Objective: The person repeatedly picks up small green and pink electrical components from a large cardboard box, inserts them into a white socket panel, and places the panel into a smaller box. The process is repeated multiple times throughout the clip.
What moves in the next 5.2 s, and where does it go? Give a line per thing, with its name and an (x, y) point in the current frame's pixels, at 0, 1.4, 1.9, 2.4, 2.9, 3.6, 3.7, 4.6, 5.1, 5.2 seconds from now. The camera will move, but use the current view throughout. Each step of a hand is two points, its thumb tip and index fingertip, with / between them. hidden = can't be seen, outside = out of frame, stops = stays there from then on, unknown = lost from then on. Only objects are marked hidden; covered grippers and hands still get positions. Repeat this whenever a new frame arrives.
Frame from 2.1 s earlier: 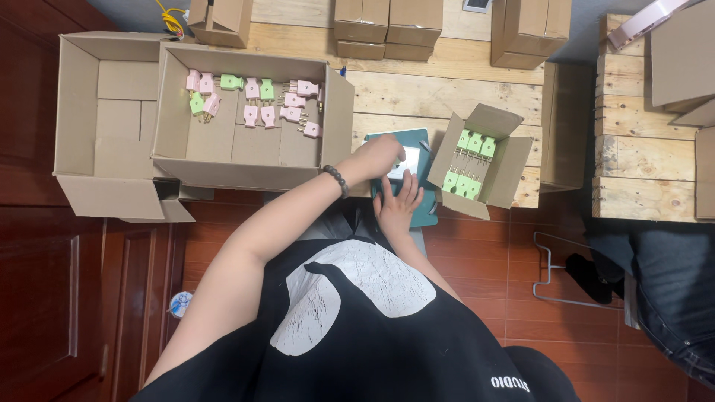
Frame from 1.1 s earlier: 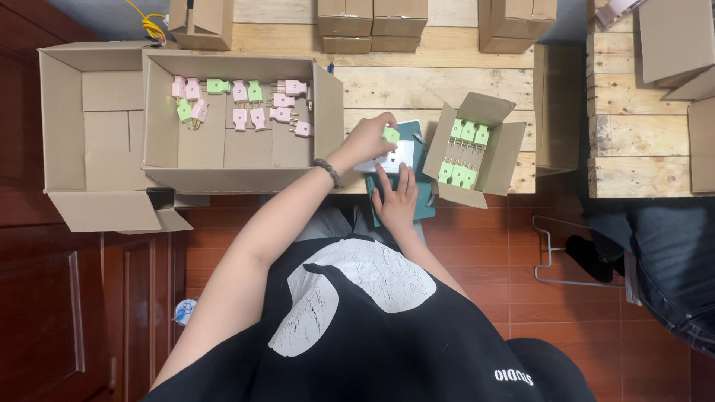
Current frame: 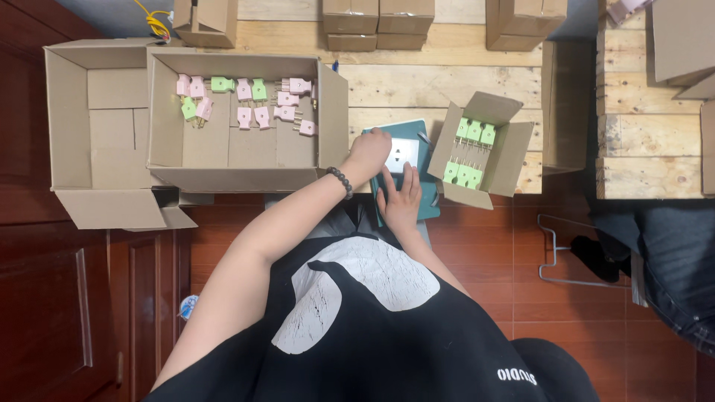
green plug: hidden hidden (399, 138) (428, 174) (480, 176) (468, 182) stops
green plug: (258, 89) (258, 89) (258, 89) (258, 89) (258, 89) (258, 89) (258, 89) (259, 94) (359, 169) (373, 179)
left hand: (381, 148)/(380, 145) (413, 157)/(413, 162) (414, 146)/(402, 129) (397, 198)/(401, 165) (371, 208)/(372, 183) (289, 139)/(292, 124) (261, 109)/(265, 95) (269, 108)/(253, 94) (354, 183)/(350, 162) (358, 194)/(360, 173)
right hand: (380, 187)/(383, 167) (379, 194)/(390, 181) (381, 196)/(390, 162) (436, 178)/(444, 158) (486, 174)/(480, 165) (466, 186)/(471, 163) (451, 194)/(458, 173) (387, 234)/(392, 212) (366, 183)/(375, 148) (382, 186)/(389, 156)

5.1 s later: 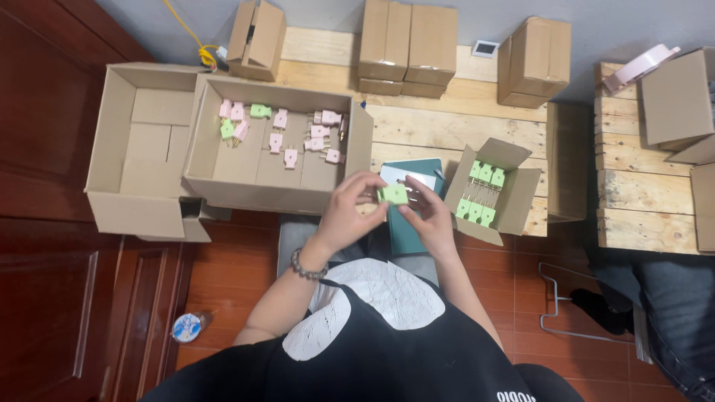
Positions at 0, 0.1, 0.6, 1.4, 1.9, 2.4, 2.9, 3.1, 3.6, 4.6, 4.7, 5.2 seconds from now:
green plug: (393, 194) (407, 204) (417, 224) (405, 245) (406, 251) (407, 240) (412, 249) (411, 243) (404, 244) (409, 245) (403, 231) (396, 180)
left hand: (387, 206)/(386, 187) (394, 215)/(398, 196) (403, 224)/(412, 208) (396, 238)/(404, 228) (406, 263)/(413, 236) (408, 253)/(416, 215) (408, 254)/(420, 232) (404, 249)/(415, 228) (409, 254)/(416, 230) (413, 261)/(411, 230) (409, 248)/(406, 218) (392, 183)/(389, 175)
right hand: (396, 208)/(407, 177) (411, 212)/(419, 185) (418, 240)/(435, 217) (404, 260)/(416, 242) (406, 251)/(418, 230) (419, 248)/(425, 228) (401, 262)/(413, 246) (406, 254)/(418, 238) (411, 245)/(418, 217) (403, 257)/(407, 224) (403, 243)/(411, 214) (386, 236)/(402, 201)

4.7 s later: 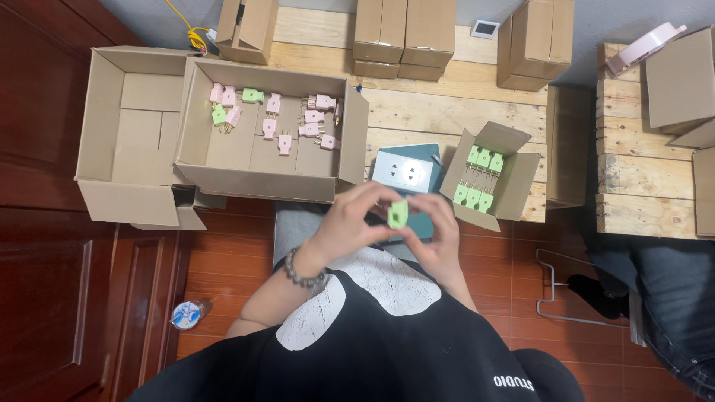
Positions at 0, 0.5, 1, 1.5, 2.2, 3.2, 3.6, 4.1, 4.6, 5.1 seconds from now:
green plug: (398, 213) (393, 163) (404, 161) (415, 159) hidden hidden hidden (421, 132) (414, 148) (406, 165)
left hand: (405, 231)/(402, 200) (389, 167)/(386, 159) (395, 169)/(395, 171) (406, 162)/(416, 158) (420, 172)/(418, 175) (419, 166)/(421, 165) (423, 169)/(422, 171) (427, 150)/(418, 135) (394, 162)/(400, 158) (395, 169)/(397, 160)
right hand: (399, 227)/(407, 197) (383, 222)/(399, 186) (386, 222)/(402, 183) (389, 220)/(404, 180) (388, 223)/(400, 193) (389, 221)/(405, 182) (389, 222)/(405, 187) (391, 222)/(407, 177) stops

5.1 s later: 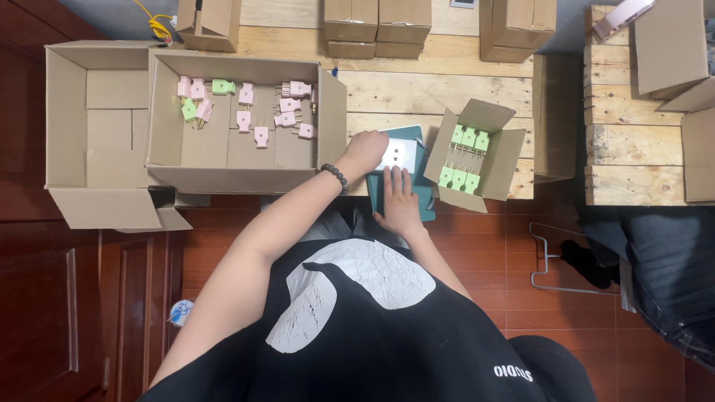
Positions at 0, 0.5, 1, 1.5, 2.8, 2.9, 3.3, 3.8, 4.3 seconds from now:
green plug: (381, 156) (374, 176) (445, 154) (460, 129) (457, 136) stops
green plug: (222, 87) (222, 87) (222, 87) (222, 87) (237, 97) (234, 98) (329, 153) (386, 219) (385, 218)
left hand: (376, 157)/(378, 148) (371, 187)/(382, 155) (361, 179)/(365, 148) (304, 179)/(304, 164) (225, 94)/(227, 90) (224, 102)/(225, 100) (331, 176)/(333, 141) (378, 226)/(388, 200) (383, 235)/(382, 203)
right hand: (373, 215)/(387, 167) (389, 186)/(388, 171) (446, 165)/(446, 161) (459, 134)/(464, 136) (405, 240)/(411, 245) (402, 235)/(408, 240) (388, 206)/(396, 181) (379, 233)/(396, 209) (394, 230)/(402, 201)

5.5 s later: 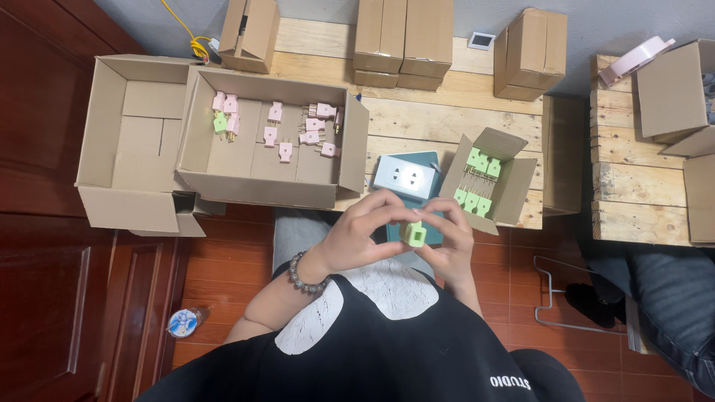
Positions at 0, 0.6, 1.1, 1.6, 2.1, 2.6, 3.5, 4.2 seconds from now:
green plug: (413, 233) (412, 223) (412, 225) (412, 228) (410, 219) (419, 236) (404, 158) hidden
left hand: (412, 244)/(419, 218) (407, 236)/(414, 214) (407, 231)/(419, 214) (408, 238)/(411, 219) (400, 226)/(414, 199) (418, 243)/(427, 220) (403, 171)/(405, 149) (397, 172)/(398, 172)
right hand: (406, 241)/(414, 212) (415, 232)/(429, 213) (414, 240)/(427, 213) (425, 237)/(426, 230) (415, 232)/(427, 212) (404, 228)/(413, 207) (386, 207)/(397, 181) (385, 218)/(398, 185)

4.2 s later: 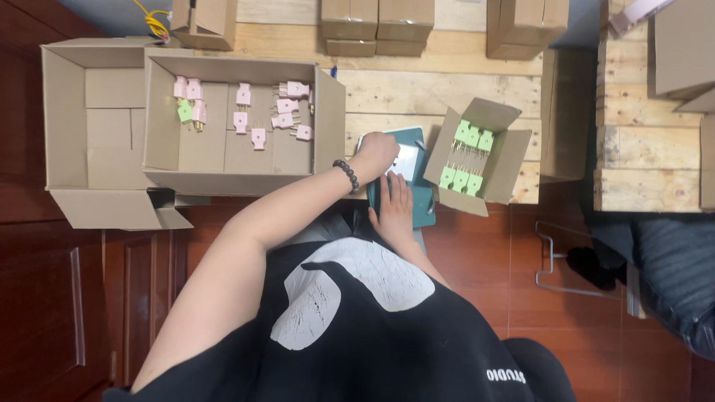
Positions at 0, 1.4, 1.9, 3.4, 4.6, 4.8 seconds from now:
green plug: hidden hidden (398, 136) hidden (388, 198) (461, 162)
left hand: (384, 157)/(384, 157) (407, 158)/(405, 161) (401, 146)/(405, 138) (381, 150)/(385, 153) (382, 210)/(389, 171) (366, 193)/(369, 157)
right hand: (371, 209)/(382, 175) (377, 205)/(391, 179) (377, 207)/(394, 170) (379, 212)/(394, 171) (386, 210)/(391, 191) (454, 168)/(456, 166)

